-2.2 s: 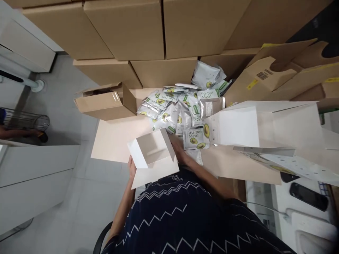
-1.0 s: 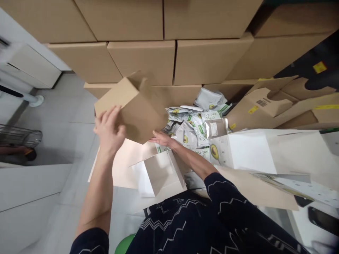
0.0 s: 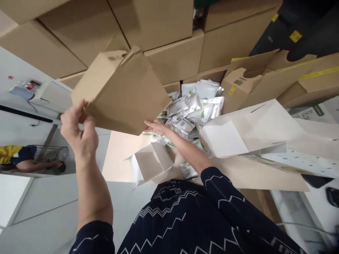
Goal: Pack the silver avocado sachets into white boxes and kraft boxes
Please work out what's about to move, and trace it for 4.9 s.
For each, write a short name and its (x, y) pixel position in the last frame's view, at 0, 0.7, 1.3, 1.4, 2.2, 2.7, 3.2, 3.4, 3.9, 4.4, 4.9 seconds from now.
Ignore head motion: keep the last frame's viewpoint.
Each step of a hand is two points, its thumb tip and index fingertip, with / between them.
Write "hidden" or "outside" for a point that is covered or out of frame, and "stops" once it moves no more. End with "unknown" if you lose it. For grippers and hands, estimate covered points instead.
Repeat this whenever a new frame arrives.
open kraft cardboard box: (122, 90) (113, 150) stops
small white flapped box: (151, 163) (151, 163) (152, 164) (152, 163) (160, 131) (157, 152) (156, 168) (158, 164) (157, 176) (159, 164) (162, 168)
left hand: (93, 120)/(84, 104) (119, 174)/(119, 174) (148, 179)/(145, 174) (148, 178)/(145, 173) (170, 145)/(159, 107) (157, 192)/(146, 180) (138, 193)/(139, 185) (150, 180)/(158, 170) (152, 213)/(157, 206) (150, 185)/(151, 187) (170, 192)/(169, 185)
right hand: (143, 122)/(143, 122) (146, 143)/(143, 141) (172, 173)/(166, 157) (171, 173)/(166, 159) (175, 138)/(162, 144) (179, 135)/(167, 142) unknown

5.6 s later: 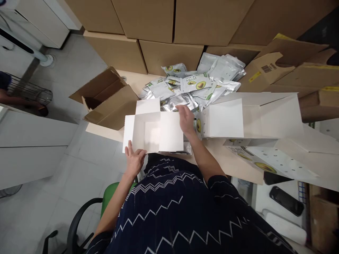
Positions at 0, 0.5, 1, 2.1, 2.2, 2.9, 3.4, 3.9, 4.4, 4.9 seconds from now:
open kraft cardboard box: (105, 100) (105, 100) (105, 100) (105, 100) (105, 100) (105, 100) (105, 100) (109, 61) (114, 65) (114, 65)
small white flapped box: (150, 132) (148, 128) (149, 128) (149, 129) (149, 129) (147, 135) (146, 136) (147, 138) (137, 133) (137, 132)
large white avocado-print box: (247, 118) (247, 118) (247, 118) (247, 118) (247, 118) (251, 119) (256, 122) stops
silver avocado sachet: (183, 149) (178, 148) (183, 149) (151, 148) (152, 148) (147, 149) stops
silver avocado sachet: (198, 126) (198, 126) (198, 126) (198, 126) (198, 126) (198, 126) (198, 126) (198, 126) (198, 126) (190, 130)
left hand: (145, 153)/(147, 153) (147, 151)/(149, 150) (148, 152)/(148, 148) (151, 154)/(145, 147) (150, 154)/(147, 146) (148, 159)/(152, 158) (148, 161)/(152, 159) (148, 160)/(152, 159) (141, 156)/(143, 156) (144, 155)/(145, 154)
right hand: (180, 107)/(173, 106) (183, 148)/(194, 139) (186, 149)/(191, 142) (148, 150)/(154, 153) (147, 150)/(152, 154) (192, 126)/(191, 122) (136, 95)/(120, 85) (118, 79)/(122, 81) (172, 97)/(172, 99) (181, 131)/(182, 122)

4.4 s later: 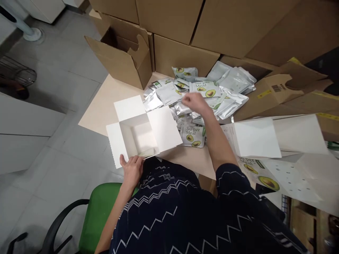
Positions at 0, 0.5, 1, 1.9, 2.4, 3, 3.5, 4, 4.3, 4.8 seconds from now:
silver avocado sachet: (194, 135) (194, 137) (199, 113) (165, 141) (152, 153) (156, 151) (156, 151) (156, 151) (156, 151) hidden
silver avocado sachet: (168, 93) (168, 93) (168, 93) (168, 93) (168, 93) (168, 93) (166, 95) (170, 72) (144, 136) (148, 146)
left hand: (143, 159)/(144, 160) (146, 159)/(146, 158) (145, 159)/(148, 159) (148, 159)/(150, 158) (147, 158)/(148, 155) (146, 158)/(148, 150) (144, 161)/(151, 151) stops
right hand: (183, 101)/(182, 103) (184, 136)/(186, 127) (207, 112)/(201, 107) unknown

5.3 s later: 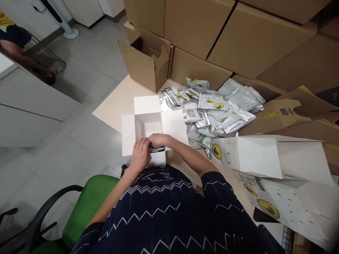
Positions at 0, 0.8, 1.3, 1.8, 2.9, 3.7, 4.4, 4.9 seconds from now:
silver avocado sachet: (191, 111) (190, 110) (163, 109) (150, 139) (157, 145) (157, 145) hidden hidden
silver avocado sachet: (213, 102) (213, 102) (213, 102) (213, 102) (210, 101) (176, 100) (148, 139) (155, 143)
right hand: (150, 146)/(150, 146) (192, 120)/(188, 112) (177, 103)/(171, 104) (147, 139)/(149, 140) (212, 108)/(214, 99) (187, 96)/(184, 93) (145, 140)/(145, 141) (148, 142)/(151, 143)

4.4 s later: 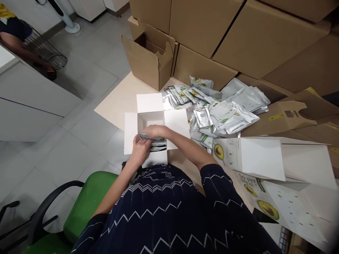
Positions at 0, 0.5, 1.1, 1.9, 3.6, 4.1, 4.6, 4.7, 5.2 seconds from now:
silver avocado sachet: (151, 137) (158, 142) (158, 138) (158, 138) hidden hidden hidden hidden hidden
silver avocado sachet: (197, 134) (197, 134) (198, 133) (200, 118) (155, 135) (158, 139) stops
silver avocado sachet: (203, 118) (203, 118) (203, 118) (203, 118) (203, 118) (203, 118) (203, 118) (203, 118) (197, 113)
left hand: (149, 144)/(153, 142) (150, 143)/(151, 141) (150, 142)/(152, 140) (150, 142)/(152, 141) (150, 143)/(149, 134) (150, 143)/(152, 136) stops
right hand: (147, 138)/(148, 139) (151, 140)/(153, 142) (188, 132)/(190, 123) (214, 121)/(206, 117) (143, 131)/(148, 134) (151, 140)/(152, 140) unknown

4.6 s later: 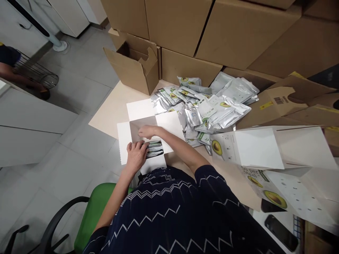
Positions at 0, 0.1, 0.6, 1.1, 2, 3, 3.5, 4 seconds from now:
silver avocado sachet: (193, 117) (193, 117) (190, 112) (199, 119) (145, 136) (151, 138) stops
silver avocado sachet: hidden hidden hidden hidden (203, 126) (203, 126) (201, 126) (190, 121)

